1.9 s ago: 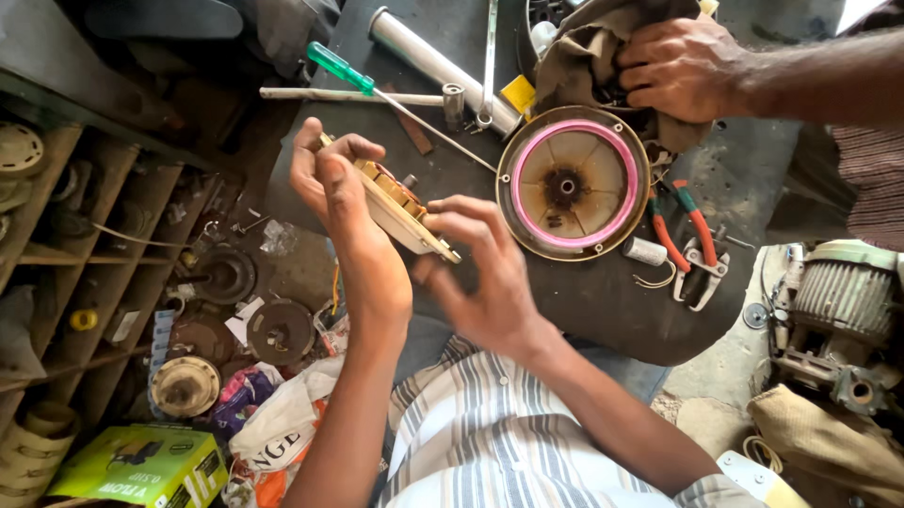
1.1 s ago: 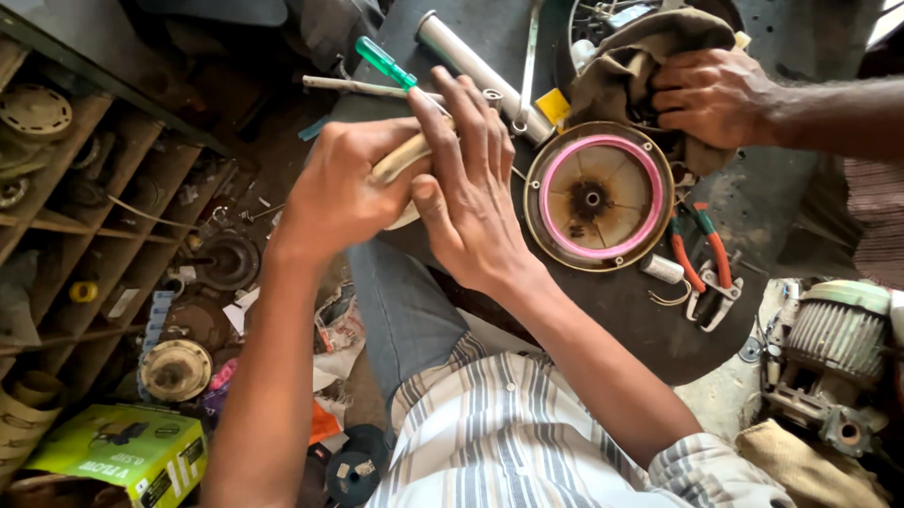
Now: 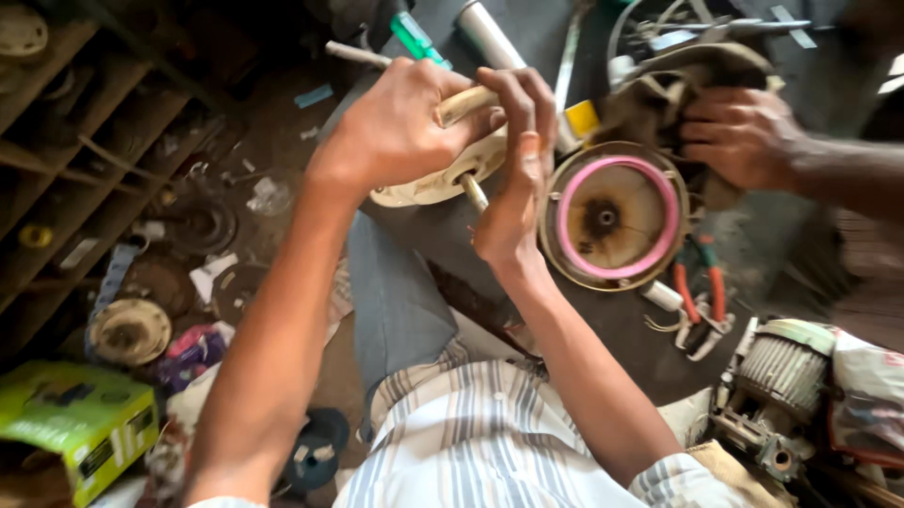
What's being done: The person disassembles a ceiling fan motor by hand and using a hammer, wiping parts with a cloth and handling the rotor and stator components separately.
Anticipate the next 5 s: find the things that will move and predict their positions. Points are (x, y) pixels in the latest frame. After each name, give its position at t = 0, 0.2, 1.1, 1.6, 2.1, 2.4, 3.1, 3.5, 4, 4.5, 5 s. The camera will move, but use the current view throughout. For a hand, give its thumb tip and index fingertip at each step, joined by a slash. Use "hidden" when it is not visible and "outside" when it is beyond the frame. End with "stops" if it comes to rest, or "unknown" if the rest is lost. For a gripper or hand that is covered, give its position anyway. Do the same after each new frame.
cream fan motor cover with stator, shaft and wires: (449, 155) (445, 157) (452, 148) (451, 146) (463, 150) (489, 203) (458, 173) (425, 164) (454, 211) (461, 208) (466, 205)
left hand: (483, 124)/(482, 117) (483, 116)/(477, 106) (490, 132)/(487, 80) (485, 130)/(480, 101) (488, 166)/(475, 140) (500, 207)/(509, 129) (481, 194)/(463, 149) (446, 183)/(428, 133) (432, 201)/(429, 183) (447, 204)/(437, 182) (452, 206)/(442, 188)
right hand: (529, 142)/(486, 88) (516, 144)/(479, 74) (542, 134)/(520, 64) (546, 127)/(480, 74) (527, 180)/(489, 113) (515, 233)/(524, 155) (499, 282)/(508, 236) (465, 236)/(477, 211) (478, 214)/(487, 198) (500, 224)/(533, 184) (524, 199)/(539, 200)

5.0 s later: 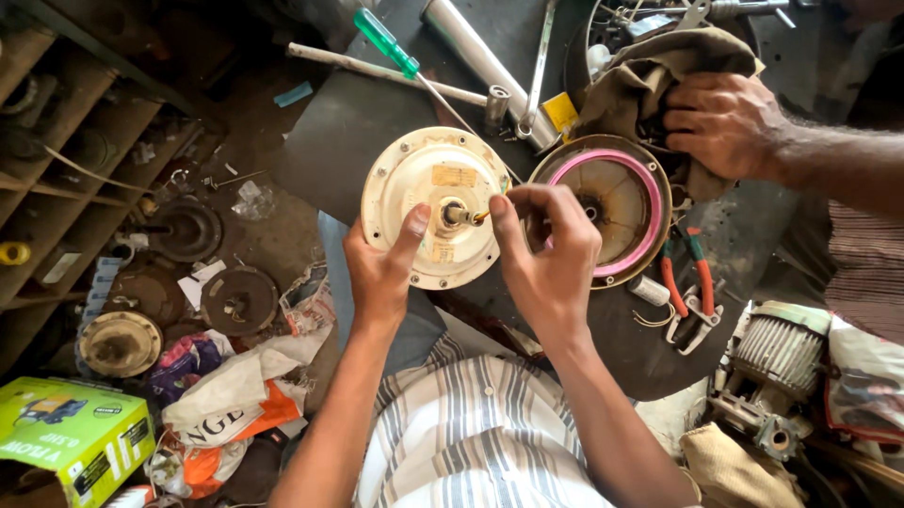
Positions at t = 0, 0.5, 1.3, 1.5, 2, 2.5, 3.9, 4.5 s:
right hand: (497, 199)/(513, 199) (489, 211)/(503, 198) (486, 231)/(491, 214) (485, 242)/(490, 225) (502, 228)/(529, 194) (494, 230)/(499, 205) (493, 257)/(528, 207) (489, 230)/(500, 213)

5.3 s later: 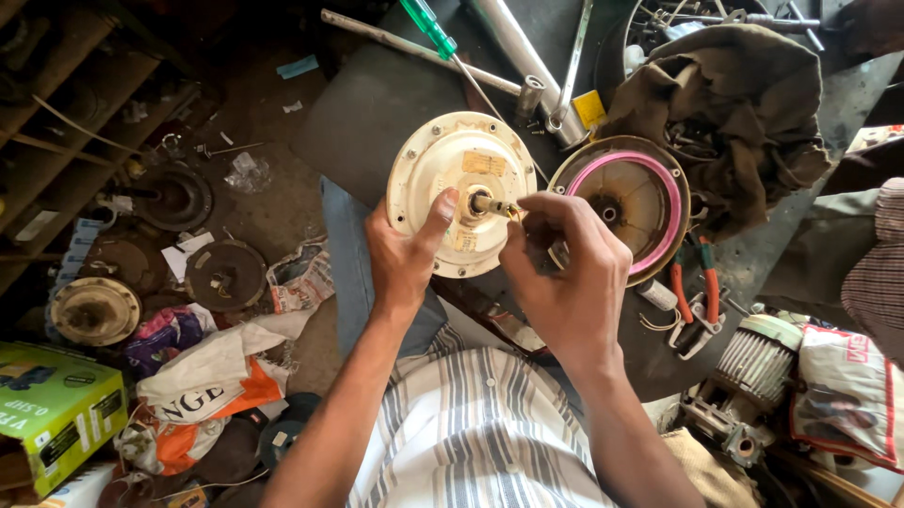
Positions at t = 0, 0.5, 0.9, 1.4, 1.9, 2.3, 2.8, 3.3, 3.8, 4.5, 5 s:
cream fan motor cover with stator, shaft and wires: (462, 195) (463, 195) (461, 194) (464, 196) (462, 196) (461, 194) (461, 191) (460, 189) (458, 188) (458, 185) (458, 176)
right hand: (513, 228)/(528, 203) (517, 222)/(525, 208) (540, 184)/(546, 184) (524, 225)/(552, 211) (529, 221)/(531, 207) (526, 228)/(527, 210) (524, 206)/(528, 195) (524, 217)/(517, 198) (517, 206)/(518, 188) (525, 212)/(522, 192) (516, 198)/(517, 183)

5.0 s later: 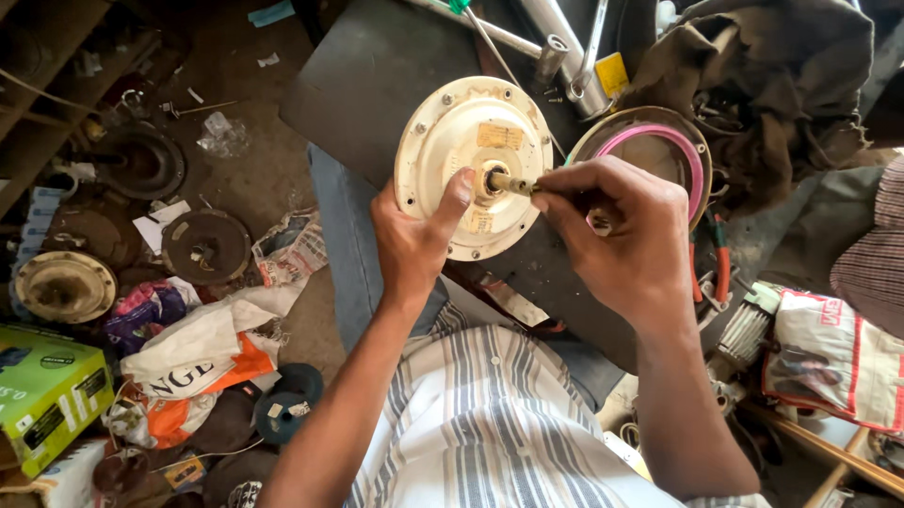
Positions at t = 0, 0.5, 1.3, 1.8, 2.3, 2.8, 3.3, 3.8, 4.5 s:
right hand: (540, 199)/(543, 183) (544, 196)/(545, 178) (526, 197)/(547, 180) (525, 188)/(538, 174) (538, 199)/(545, 181) (525, 197)/(552, 181) (548, 194)/(535, 165) (542, 205)/(532, 174) (615, 178)/(600, 180)

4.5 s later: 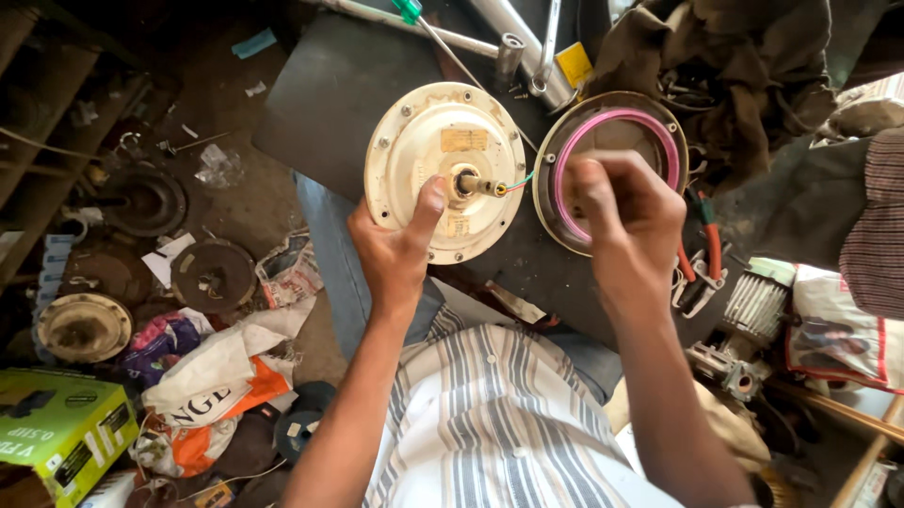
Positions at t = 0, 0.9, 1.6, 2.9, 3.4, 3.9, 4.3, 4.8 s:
right hand: (581, 163)/(568, 166) (519, 219)/(529, 212) (517, 220)/(514, 193) (514, 207)/(519, 188) (509, 203)/(506, 182) (501, 202)/(512, 194) (505, 200)/(495, 190) (502, 193)/(503, 179)

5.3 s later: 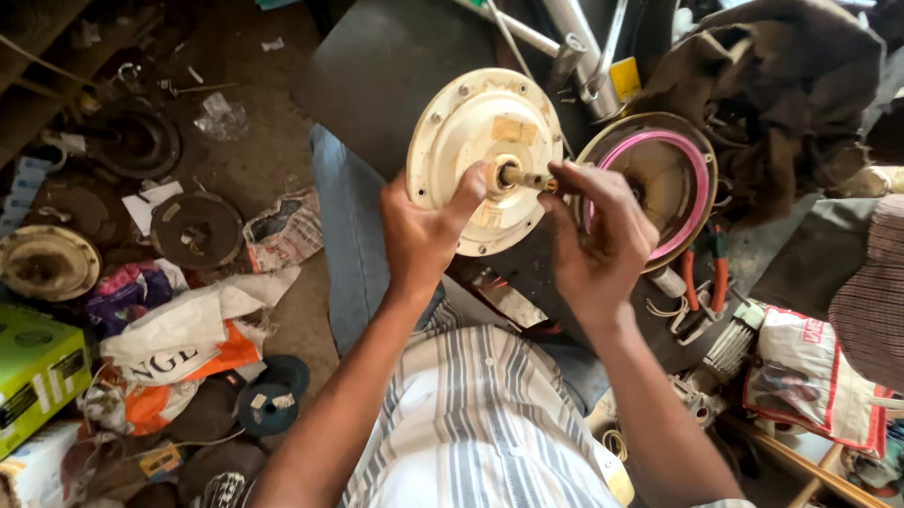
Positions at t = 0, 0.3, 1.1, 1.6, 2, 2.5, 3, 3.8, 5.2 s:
cream fan motor cover with stator, shaft and wires: (484, 162) (484, 159) (492, 168) (494, 161) (494, 164) (500, 172) stops
right hand: (546, 192)/(564, 166) (545, 190)/(560, 180) (541, 201)/(571, 184) (529, 183)/(542, 169) (573, 180)/(575, 155) (570, 212)/(580, 197) (585, 199)/(603, 172) (568, 223)/(579, 188) (575, 218)/(578, 198)

